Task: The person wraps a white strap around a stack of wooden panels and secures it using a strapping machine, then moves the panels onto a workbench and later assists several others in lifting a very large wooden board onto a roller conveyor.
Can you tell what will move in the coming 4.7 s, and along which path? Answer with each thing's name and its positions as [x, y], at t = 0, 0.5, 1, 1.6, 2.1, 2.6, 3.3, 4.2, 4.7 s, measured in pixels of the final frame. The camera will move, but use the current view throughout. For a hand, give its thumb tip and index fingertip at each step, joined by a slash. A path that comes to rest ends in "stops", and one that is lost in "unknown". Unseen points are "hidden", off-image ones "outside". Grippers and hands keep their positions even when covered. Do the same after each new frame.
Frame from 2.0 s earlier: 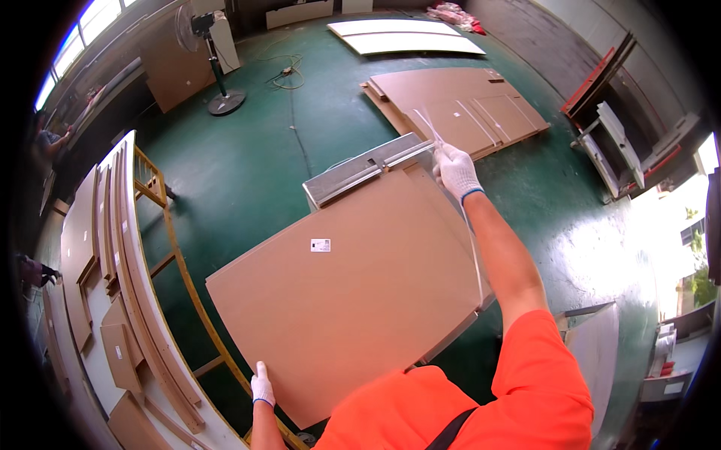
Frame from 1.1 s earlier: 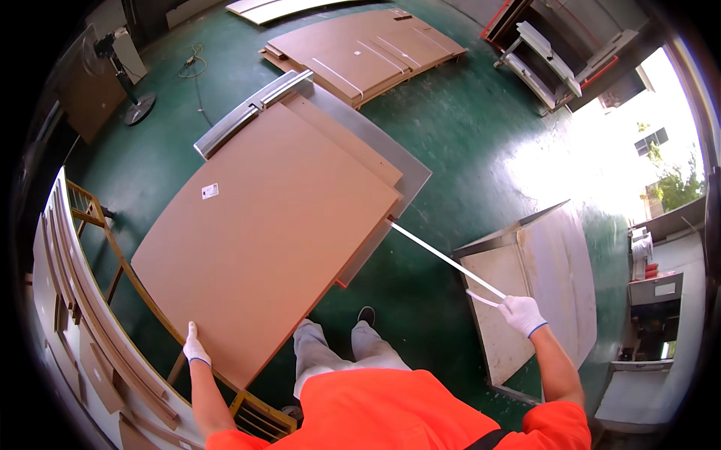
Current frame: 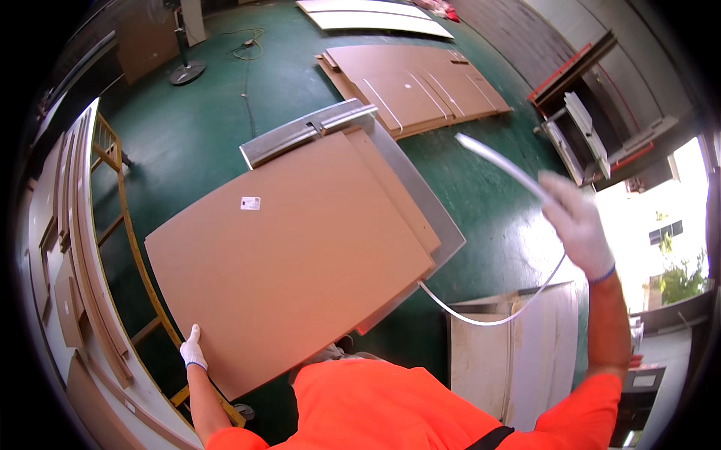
large stack of brown wooden panels with label: [293, 253] [299, 260] [295, 272] [296, 263] [290, 264] [286, 253] [293, 260] [403, 186] [411, 180]
white plastic strap: [530, 301] [419, 176] [413, 223] [422, 219] [373, 208] [469, 145] stops
white plastic strap: hidden hidden hidden hidden hidden hidden hidden [428, 296] [442, 304]
left hand: [194, 325]/[197, 334] [211, 344]/[209, 348] [211, 353]/[206, 355] [208, 346]/[205, 348] [206, 339]/[201, 345] [202, 326]/[204, 331] [197, 308]/[205, 312] [331, 216]/[312, 213] [348, 212]/[342, 191]
right hand: [548, 210]/[542, 190] [323, 52]/[324, 54] [316, 113]/[318, 114] [347, 119]/[345, 120] [404, 276]/[404, 270] [343, 368]/[344, 362] [256, 382]/[257, 383] [391, 275]/[392, 290] [412, 282]/[415, 279]

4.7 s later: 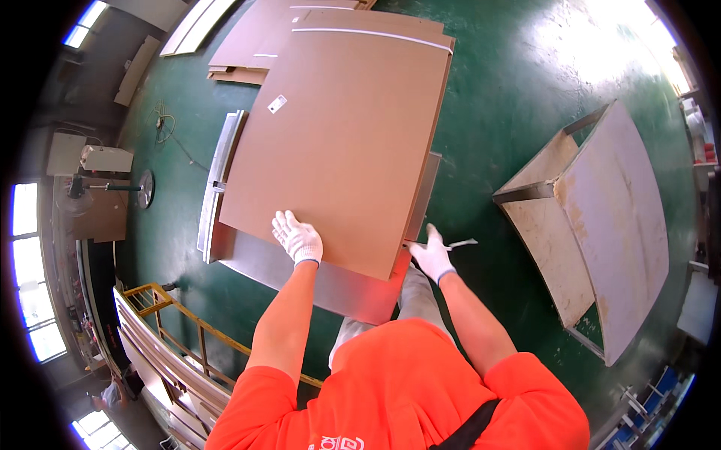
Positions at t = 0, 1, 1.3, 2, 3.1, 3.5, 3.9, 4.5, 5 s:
large stack of brown wooden panels with label: [338, 135] [324, 144] [323, 134] [316, 133] [309, 139] [318, 136] [344, 134] [344, 124] [346, 135]
white plastic strap: [460, 244] [379, 202] [322, 209] [267, 182] [282, 162] [281, 188] [305, 220] stops
left hand: [305, 222]/[283, 211] [330, 223]/[313, 209] [324, 232]/[314, 213] [177, 173]/[177, 172] [225, 175]/[228, 175] [282, 218]/[252, 207] [288, 230]/[258, 215] [287, 228]/[271, 239] [288, 246]/[272, 255]
right hand: [412, 241]/[417, 230] [392, 184]/[389, 173] [312, 219]/[306, 204] [313, 227]/[315, 200] [313, 242]/[308, 216] [311, 238]/[306, 218] [339, 283]/[332, 274] [500, 190]/[498, 183] [481, 84]/[484, 85]

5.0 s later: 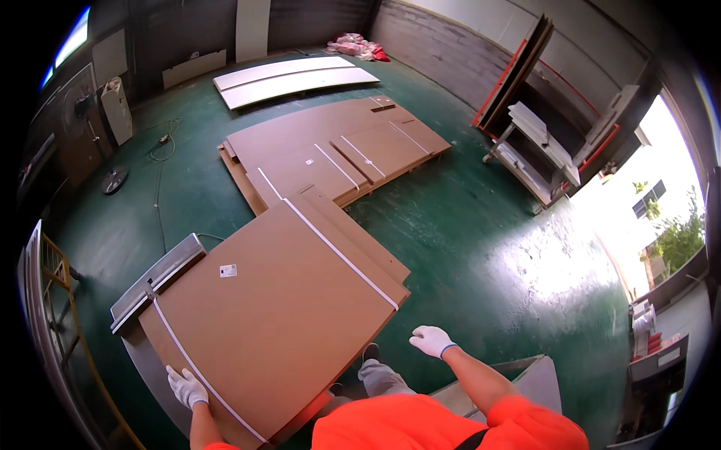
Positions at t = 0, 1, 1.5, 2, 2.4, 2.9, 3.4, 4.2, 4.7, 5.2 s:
large stack of brown wooden panels with label: [276, 315] [306, 265] [384, 171] [413, 131] [423, 134] [406, 134] [387, 138] [381, 140] [389, 140] [389, 140]
left hand: [182, 371]/[167, 367] [192, 386]/[203, 406] [229, 217]/[227, 239] [311, 152]/[309, 171] [351, 164]/[348, 178] [353, 169]/[356, 181] [366, 191]/[361, 201] [365, 198]/[368, 213] [421, 127]/[421, 128] [497, 71]/[495, 76]
right hand: [412, 339]/[416, 336] [366, 217]/[374, 231] [431, 171]/[433, 183] [453, 140]/[456, 149] [456, 150]/[463, 155] [435, 146]/[438, 151] [422, 147]/[428, 148] [412, 145]/[419, 145] [441, 164]/[444, 166] [431, 138]/[433, 140]

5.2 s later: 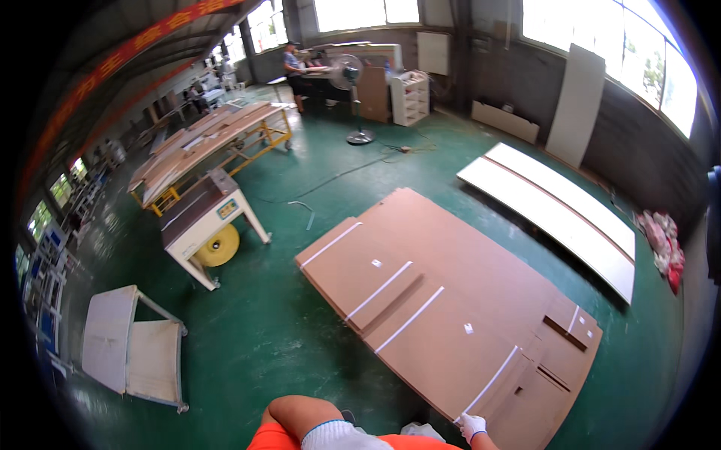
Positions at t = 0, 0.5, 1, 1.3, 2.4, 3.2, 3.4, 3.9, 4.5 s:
right hand: [460, 415]/[460, 420] [354, 385]/[361, 388] [280, 353]/[288, 353] [227, 308]/[225, 301] [153, 254]/[159, 255] [148, 241]/[153, 242] [146, 230]/[151, 232] [143, 210]/[146, 212] [154, 196]/[159, 199]

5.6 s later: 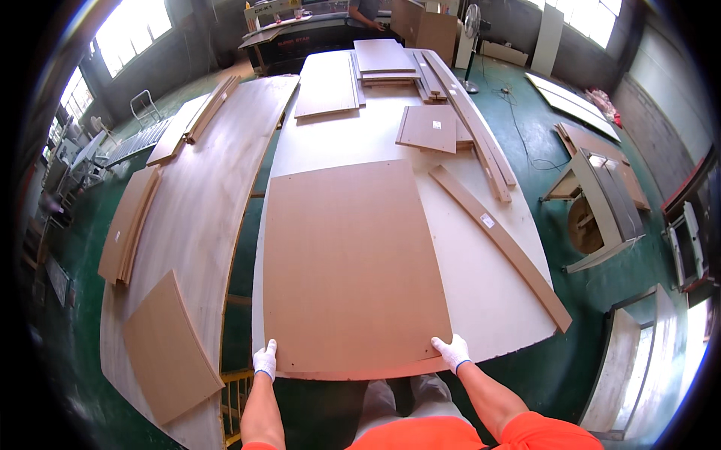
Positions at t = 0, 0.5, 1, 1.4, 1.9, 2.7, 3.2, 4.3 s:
plain brown wooden panels with drilled holes: [353, 264] [363, 297] [359, 300] [367, 302] [392, 321] [584, 296] [630, 273] [624, 206]
left hand: [272, 341]/[276, 350] [297, 383]/[301, 387] [301, 371]/[294, 375] [321, 375]/[299, 377] [333, 397]/[331, 409] [484, 320]/[474, 340] [572, 260]/[561, 272] [559, 301]/[550, 308]
right hand: [434, 340]/[442, 339] [460, 369]/[465, 365] [449, 351]/[453, 346] [468, 340]/[472, 336] [483, 329]/[487, 332] [596, 349]/[590, 359] [624, 337]/[620, 345] [612, 246]/[610, 252]

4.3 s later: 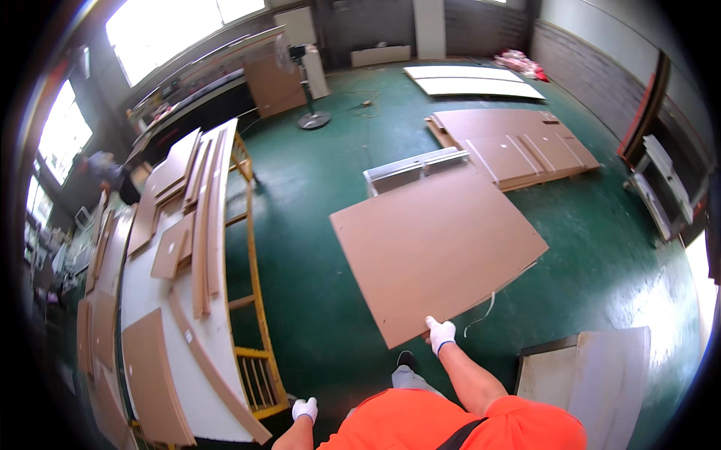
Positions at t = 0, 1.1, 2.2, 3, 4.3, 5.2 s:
plain brown wooden panels with drilled holes: [437, 247] [433, 222] stops
brown wooden panels with label and drilled holes: [155, 377] [155, 377] [154, 391] [185, 423] [369, 378] [422, 241]
left hand: [312, 400]/[307, 405] outside [156, 422]/[163, 428] [175, 429]/[185, 436] [302, 331]/[296, 337] [332, 235]/[321, 238]
right hand: [427, 316]/[429, 322] [283, 432]/[285, 428] [216, 425]/[224, 425] [242, 434]/[254, 437] [445, 414]/[440, 423] [401, 351]/[402, 356]

